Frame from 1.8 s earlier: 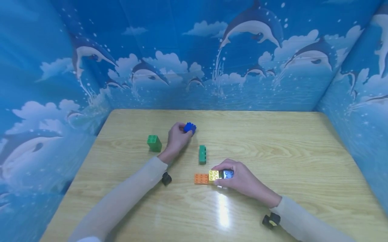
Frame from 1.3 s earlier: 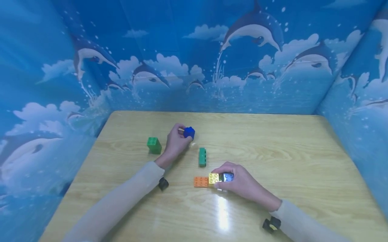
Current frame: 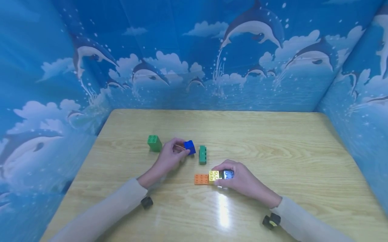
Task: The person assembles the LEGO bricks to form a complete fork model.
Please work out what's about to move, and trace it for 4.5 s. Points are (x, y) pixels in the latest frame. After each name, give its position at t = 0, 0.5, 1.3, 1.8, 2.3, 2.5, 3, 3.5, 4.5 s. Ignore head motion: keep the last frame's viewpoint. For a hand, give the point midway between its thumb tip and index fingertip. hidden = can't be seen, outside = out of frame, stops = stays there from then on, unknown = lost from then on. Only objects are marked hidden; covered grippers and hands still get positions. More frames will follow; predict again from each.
dark blue square LEGO brick: (190, 147) (193, 161) (196, 173) (197, 174) (197, 176) stops
left hand: (187, 147) (191, 160) (196, 173) (196, 173) (198, 176) stops

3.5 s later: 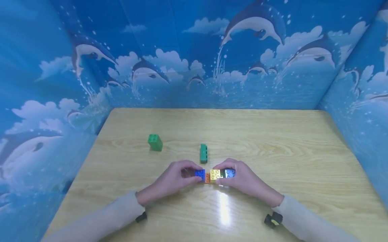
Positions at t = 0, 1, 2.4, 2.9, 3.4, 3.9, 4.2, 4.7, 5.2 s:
left hand: (202, 176) (201, 175) (206, 152) (203, 148) (203, 150) (203, 154) (205, 154) (204, 154) (198, 156)

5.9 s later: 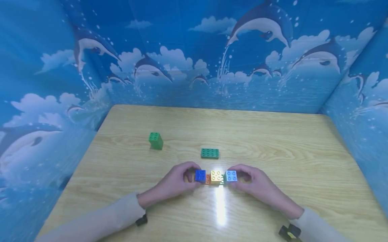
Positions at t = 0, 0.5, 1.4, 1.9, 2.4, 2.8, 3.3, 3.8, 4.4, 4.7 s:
dark blue square LEGO brick: (201, 176) (199, 171) (197, 149) (197, 147) (197, 149) (197, 148) (197, 147) (197, 148) (202, 148) (202, 148)
LEGO assembly of orange and lime plates with yellow and light blue bricks: (216, 177) (214, 173) (211, 151) (211, 149) (211, 150) (211, 150) (211, 149) (211, 150) (216, 150) (216, 150)
left hand: (200, 178) (198, 173) (196, 151) (196, 148) (200, 148) (209, 147) (209, 148) (208, 148) (183, 148) (165, 141)
right hand: (228, 177) (227, 174) (225, 152) (224, 149) (221, 147) (213, 146) (212, 149) stops

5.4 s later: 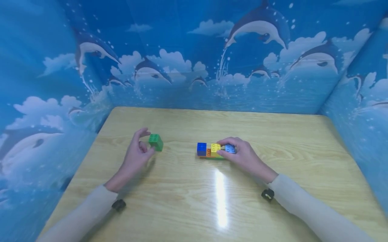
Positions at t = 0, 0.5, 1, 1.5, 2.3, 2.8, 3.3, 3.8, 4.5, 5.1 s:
tall green LEGO brick: (156, 143) (156, 142) (157, 141) (160, 144) (170, 149) (184, 160) (198, 167) (207, 171) (216, 171) (216, 172)
left hand: (150, 138) (153, 141) (155, 140) (160, 146) (168, 150) (182, 160) (197, 169) (206, 172) (214, 173) (208, 170)

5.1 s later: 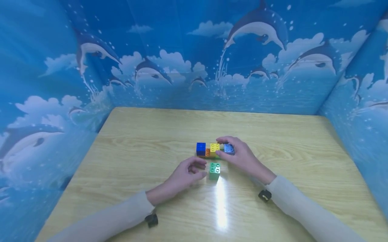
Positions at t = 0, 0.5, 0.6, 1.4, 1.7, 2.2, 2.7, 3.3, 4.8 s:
dark blue square LEGO brick: (201, 149) (201, 149) (201, 149) (201, 147) (202, 144) (203, 142) (202, 144) (201, 151) (199, 158)
dark green 2x4 LEGO brick: (214, 159) (214, 159) (214, 159) (215, 159) (215, 158) (217, 157) (218, 159) (217, 166) (215, 172)
LEGO assembly of orange and lime plates with yellow and light blue bricks: (215, 150) (215, 150) (215, 150) (215, 149) (216, 148) (218, 145) (219, 147) (218, 154) (217, 161)
left hand: (207, 169) (192, 154) (193, 151) (199, 151) (199, 145) (201, 141) (200, 144) (199, 150) (197, 159)
right hand: (216, 146) (226, 146) (228, 148) (230, 151) (232, 149) (236, 143) (238, 146) (237, 154) (238, 164)

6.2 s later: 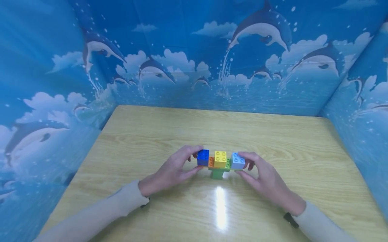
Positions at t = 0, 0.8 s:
dark blue square LEGO brick: (203, 158) (206, 151)
left hand: (201, 160) (204, 152)

